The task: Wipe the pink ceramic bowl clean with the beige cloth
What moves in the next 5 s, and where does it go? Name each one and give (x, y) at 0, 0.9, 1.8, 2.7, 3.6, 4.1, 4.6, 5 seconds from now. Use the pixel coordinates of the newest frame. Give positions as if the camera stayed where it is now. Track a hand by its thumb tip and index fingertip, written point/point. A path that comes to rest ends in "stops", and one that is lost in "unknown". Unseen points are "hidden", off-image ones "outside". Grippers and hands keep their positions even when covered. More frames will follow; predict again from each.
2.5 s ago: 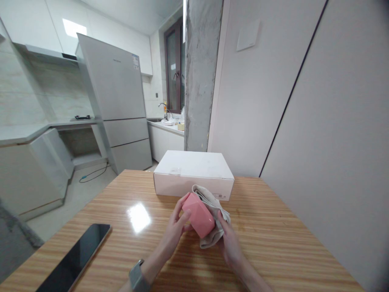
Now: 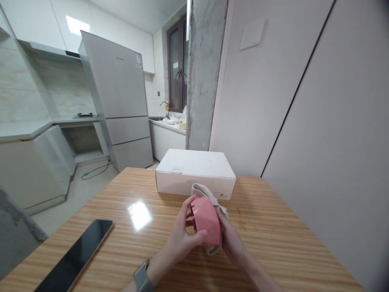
pink ceramic bowl: (205, 221) (200, 218) (205, 218) (201, 216) (199, 213) (208, 222) (251, 220) (262, 220)
beige cloth: (216, 211) (216, 216) (220, 214) (218, 217) (221, 218) (273, 275) (281, 274) (283, 278)
left hand: (207, 231)/(196, 198) (200, 216)/(192, 197) (214, 241)/(197, 197) (210, 237)/(194, 196) (202, 231)/(194, 194) (215, 245)/(201, 204) (262, 242)/(242, 197) (278, 240)/(256, 199)
right hand: (216, 205)/(202, 205) (215, 209)/(202, 208) (218, 206)/(202, 208) (219, 208)/(202, 208) (229, 203)/(215, 203) (285, 260)/(272, 255) (290, 264)/(285, 238) (289, 260)/(287, 239)

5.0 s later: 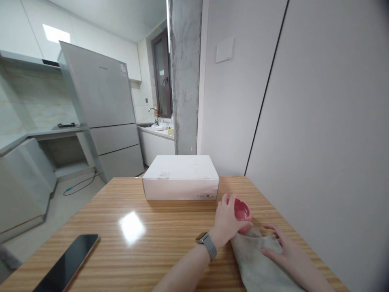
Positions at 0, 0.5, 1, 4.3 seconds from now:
left hand: (254, 230)/(236, 195) (198, 255)/(201, 259) (185, 277)/(187, 289) (245, 232)/(231, 201)
right hand: (266, 247)/(264, 228) (203, 259)/(204, 272) unknown

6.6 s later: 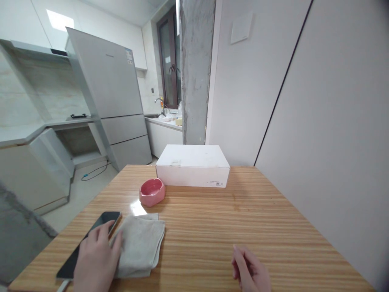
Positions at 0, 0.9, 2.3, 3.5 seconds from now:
left hand: (123, 230)/(118, 224) (199, 247)/(199, 257) (198, 248)/(198, 257) (161, 192)/(154, 185)
right hand: (234, 245)/(233, 265) (207, 243)/(211, 264) unknown

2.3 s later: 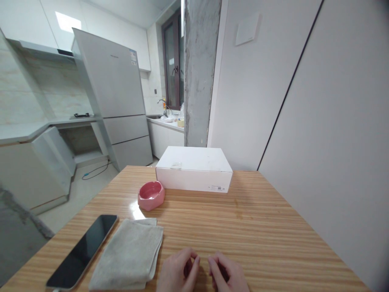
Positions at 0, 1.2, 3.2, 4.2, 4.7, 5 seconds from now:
pink ceramic bowl: (151, 195) (152, 194) (194, 199) (197, 198) (204, 216) (201, 211)
beige cloth: (130, 253) (130, 253) (160, 245) (215, 191) (218, 198) (203, 214)
left hand: (197, 258)/(197, 268) (160, 196)/(154, 187) (153, 254)/(161, 244) (206, 209)/(196, 186) (195, 192)/(204, 194) (196, 194)/(206, 205)

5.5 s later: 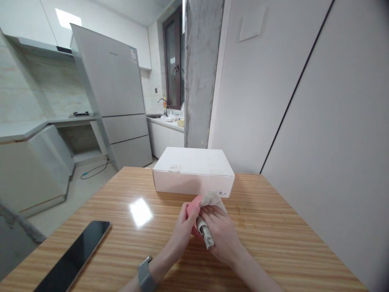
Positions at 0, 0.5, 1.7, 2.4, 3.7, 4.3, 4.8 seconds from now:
pink ceramic bowl: (194, 211) (191, 236) (197, 218) (189, 235) (203, 216) (200, 223) (191, 238)
beige cloth: (210, 214) (204, 229) (212, 221) (205, 233) (219, 220) (214, 227) (208, 243)
left hand: (199, 205)/(200, 209) (196, 198)/(208, 215) (195, 205)/(206, 209) (195, 205)/(204, 214) (195, 205)/(208, 205) (199, 209)/(208, 213) (194, 205)/(203, 218)
right hand: (206, 235)/(195, 213) (203, 256)/(190, 233) (207, 241)/(196, 223) (200, 253)/(190, 238) (212, 238)/(203, 223) (208, 246)/(200, 234) (203, 261)/(195, 254)

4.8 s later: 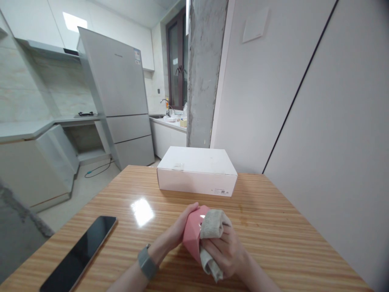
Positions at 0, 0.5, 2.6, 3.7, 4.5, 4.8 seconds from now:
pink ceramic bowl: (195, 233) (202, 225) (205, 221) (203, 225) (206, 222) (200, 233)
beige cloth: (212, 238) (218, 225) (220, 226) (221, 229) (224, 225) (217, 236)
left hand: (198, 202)/(207, 215) (198, 203)/(205, 204) unknown
right hand: (208, 254)/(200, 247) (211, 245)/(202, 230) (214, 245)/(207, 229) (215, 245)/(205, 231) (217, 241)/(209, 225) (210, 251)/(204, 245)

